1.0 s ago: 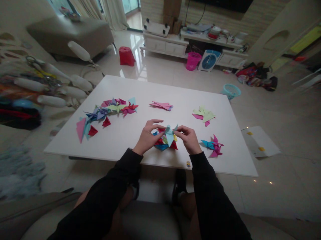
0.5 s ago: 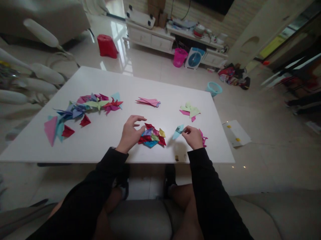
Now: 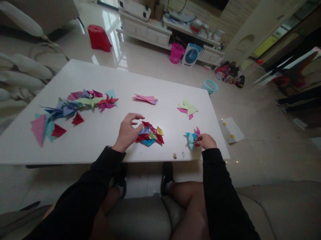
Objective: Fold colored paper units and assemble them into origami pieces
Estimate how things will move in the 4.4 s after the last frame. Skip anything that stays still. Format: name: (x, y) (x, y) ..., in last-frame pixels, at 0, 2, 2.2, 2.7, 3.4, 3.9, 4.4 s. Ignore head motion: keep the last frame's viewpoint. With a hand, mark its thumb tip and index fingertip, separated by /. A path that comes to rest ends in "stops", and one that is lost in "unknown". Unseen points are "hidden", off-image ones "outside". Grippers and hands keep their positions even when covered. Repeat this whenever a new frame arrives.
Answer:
magenta origami crane: (104, 105) (115, 110) (155, 131) (158, 133) (159, 128) (156, 122) (156, 126)
left hand: (142, 124)/(145, 119) (117, 114)/(111, 111) (148, 128)/(144, 119) (157, 132)/(158, 123) (155, 128)/(154, 122) (156, 127)/(153, 123) (154, 125)/(153, 122)
right hand: (198, 143)/(195, 141) (162, 134)/(162, 136) (162, 132)/(162, 133) (160, 134)/(158, 132) (161, 126)/(162, 127) (166, 124)/(162, 120) (161, 125)/(157, 124)

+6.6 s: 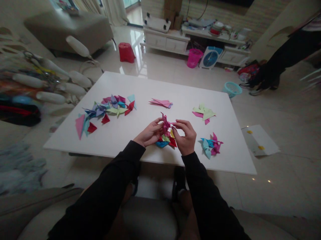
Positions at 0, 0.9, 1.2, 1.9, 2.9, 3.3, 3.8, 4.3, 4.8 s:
left hand: (165, 124)/(165, 120) (164, 126)/(167, 121) (168, 131)/(168, 121) (168, 128)/(168, 126) (169, 128)/(168, 127) (168, 127)/(166, 122) (171, 128)/(169, 125) (169, 127)/(165, 125) (168, 129)/(166, 125)

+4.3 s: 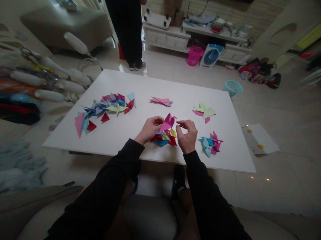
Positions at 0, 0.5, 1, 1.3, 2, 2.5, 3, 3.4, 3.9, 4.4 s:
magenta origami crane: (168, 123) (169, 125) (205, 124) (209, 134) (210, 135) stops
light green origami crane: (116, 109) (116, 109) (116, 109) (116, 109) (116, 109) (116, 109) (135, 111) (154, 113) (170, 123) (171, 122)
left hand: (169, 126)/(165, 123) (169, 127)/(166, 124) (166, 126)/(165, 122) (164, 125)/(164, 121) (158, 126)/(160, 124) (125, 119)/(123, 114) unknown
right hand: (179, 126)/(176, 124) (175, 126)/(174, 127) (206, 127)/(205, 128) (212, 134)/(212, 135) (200, 131)/(201, 129) (178, 136)/(178, 137) (179, 135)/(179, 135) (177, 131)/(178, 132) (173, 127)/(174, 123) (173, 125)/(179, 120)

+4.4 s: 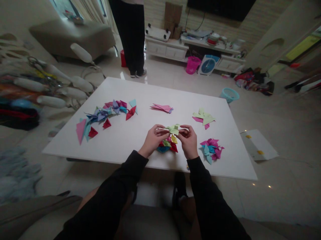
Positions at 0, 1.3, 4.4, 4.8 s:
small red origami unit: (107, 124) (107, 124) hidden (152, 132)
right hand: (175, 132)/(181, 127) (175, 133)/(177, 131) (188, 137)/(187, 138) (189, 138)/(188, 139)

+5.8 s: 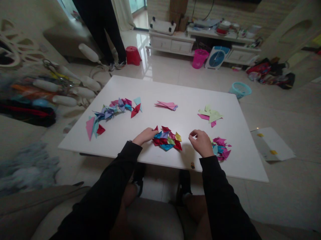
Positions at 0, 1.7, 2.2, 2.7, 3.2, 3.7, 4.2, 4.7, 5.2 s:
small red origami unit: (101, 130) hidden hidden (135, 115) (172, 131) (173, 139) (175, 138) (182, 136) (177, 134)
right hand: (191, 136)/(191, 137) (189, 135)/(188, 137) (189, 135)/(189, 137) (188, 136)/(188, 137) (186, 135)/(185, 135) (179, 138)/(179, 138) (180, 139)/(179, 141) (184, 138)/(183, 140) (178, 139)/(177, 138)

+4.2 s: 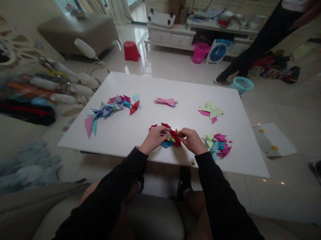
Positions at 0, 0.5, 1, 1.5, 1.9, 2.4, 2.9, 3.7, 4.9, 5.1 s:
small red origami unit: (175, 135) (182, 133) (177, 131) (176, 130) (175, 129) (176, 130) (176, 130) (176, 130) hidden hidden
pink folded paper plane: (89, 125) (89, 125) (89, 125) (89, 125) (89, 125) (89, 125) (88, 123) hidden (177, 117) (178, 119)
left hand: (167, 134)/(171, 131) (155, 130)/(155, 126) (155, 133)/(155, 129) (155, 131)/(155, 128) (155, 132)/(156, 128) (147, 124)/(146, 119) (93, 130)/(85, 126) unknown
right hand: (180, 136)/(178, 138) (184, 135)/(183, 136) (178, 135)/(177, 135) (177, 137)/(175, 135) (176, 137)/(174, 136) (176, 136)/(175, 136) (177, 137)/(176, 136) (176, 136)/(175, 135) (171, 127)/(172, 130) (174, 127)/(175, 130)

